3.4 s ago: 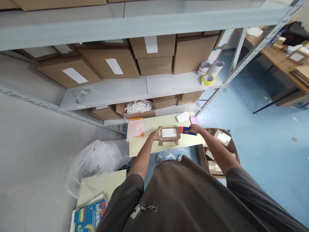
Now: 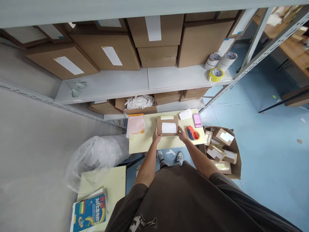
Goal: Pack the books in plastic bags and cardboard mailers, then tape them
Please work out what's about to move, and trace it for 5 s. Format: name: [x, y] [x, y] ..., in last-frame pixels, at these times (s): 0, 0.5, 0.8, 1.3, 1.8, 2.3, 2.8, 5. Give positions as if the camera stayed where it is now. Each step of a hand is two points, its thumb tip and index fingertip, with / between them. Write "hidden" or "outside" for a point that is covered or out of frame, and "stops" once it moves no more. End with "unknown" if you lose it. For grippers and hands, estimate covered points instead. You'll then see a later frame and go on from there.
small cardboard box: [168, 126] [167, 123] [168, 127] [169, 128] [168, 130] [167, 129] [168, 130] [176, 128]
left hand: [162, 134]/[156, 127] [161, 135]/[155, 125] [163, 139]/[160, 130] [160, 129]/[161, 123] [166, 141]/[162, 132] [163, 137]/[163, 137] [164, 135]/[163, 136] [127, 129]/[126, 123]

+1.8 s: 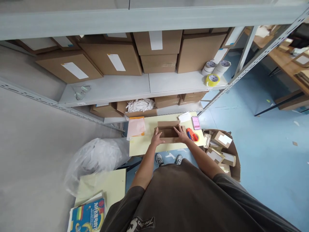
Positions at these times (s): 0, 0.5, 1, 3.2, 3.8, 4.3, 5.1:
small cardboard box: [168, 132] [168, 131] [168, 132] [176, 131] [176, 131] [166, 134] [168, 130]
orange book in plastic bag: [136, 127] [136, 127] [136, 127] [134, 125] [167, 122] [174, 127] [164, 131]
left hand: [166, 143]/[163, 134] [164, 139]/[164, 139] [164, 137]/[163, 138] [128, 132]/[127, 125] [170, 137]/[168, 126] [166, 136]/[167, 132] [159, 137]/[159, 137]
right hand: [175, 141]/[173, 127] [171, 136]/[173, 126] unknown

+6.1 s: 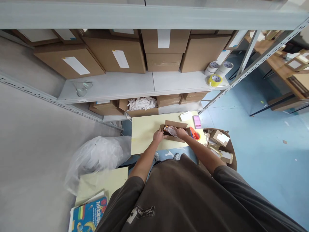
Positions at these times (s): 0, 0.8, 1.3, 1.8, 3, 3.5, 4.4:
small cardboard box: [174, 131] [173, 131] [172, 131] [173, 131] [167, 127] stops
left hand: [165, 137]/[163, 134] [166, 137]/[164, 136] [164, 135]/[158, 126] [165, 142]/[167, 131] [161, 132]/[158, 119] [164, 133]/[159, 126] [164, 132]/[158, 124]
right hand: [175, 133]/[174, 128] [169, 134]/[169, 130] [185, 132]/[186, 126] unknown

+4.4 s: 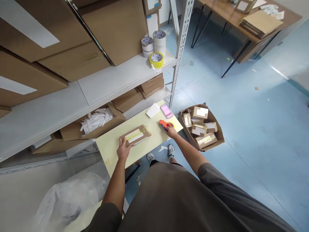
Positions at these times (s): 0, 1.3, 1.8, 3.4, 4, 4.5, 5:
small cardboard box: [135, 136] [134, 141] [133, 143] [132, 141] [145, 135] [145, 133] [131, 141]
orange and blue tape dispenser: [166, 126] [134, 139] [135, 140] [134, 137] [144, 133] [167, 120] [138, 133]
left hand: [133, 142]/[124, 137] [128, 141]/[124, 137] [127, 137]/[131, 138] [126, 144]/[121, 142] [144, 143]/[136, 130] [144, 142]/[137, 129] [131, 152]/[124, 139]
right hand: [165, 131]/[164, 127] [137, 141]/[142, 137] [138, 142]/[142, 137] [135, 138]/[141, 134] [142, 136]/[148, 130] [166, 122]/[172, 119] [138, 135]/[147, 130]

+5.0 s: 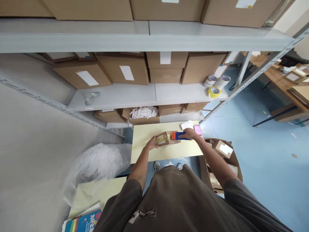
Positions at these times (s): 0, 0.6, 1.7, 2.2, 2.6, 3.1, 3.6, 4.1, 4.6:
small cardboard box: [167, 139] [165, 144] hidden [166, 141] [179, 141] [182, 139] [168, 137] [164, 138] [166, 136]
orange and blue tape dispenser: [179, 135] [166, 139] [175, 133] [165, 137] [178, 139] [207, 141] [179, 133] [172, 134] [177, 136]
right hand: [177, 137]/[184, 137] [164, 142]/[170, 138] [174, 134]/[179, 133] [163, 139]/[168, 136] [177, 140]/[181, 138] [205, 141]/[211, 141] [177, 135]/[183, 134] [170, 137]/[175, 133] [179, 138]/[181, 135]

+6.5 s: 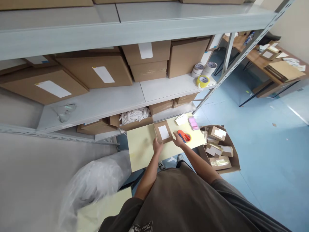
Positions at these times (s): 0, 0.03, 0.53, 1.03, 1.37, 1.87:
left hand: [162, 142]/[157, 136] [162, 140]/[158, 134] [179, 121]/[177, 117] unknown
right hand: [173, 139]/[172, 133] [174, 139]/[172, 131] [192, 124]/[191, 117] [183, 127]/[181, 119] [183, 127]/[180, 120] [186, 122]/[185, 119]

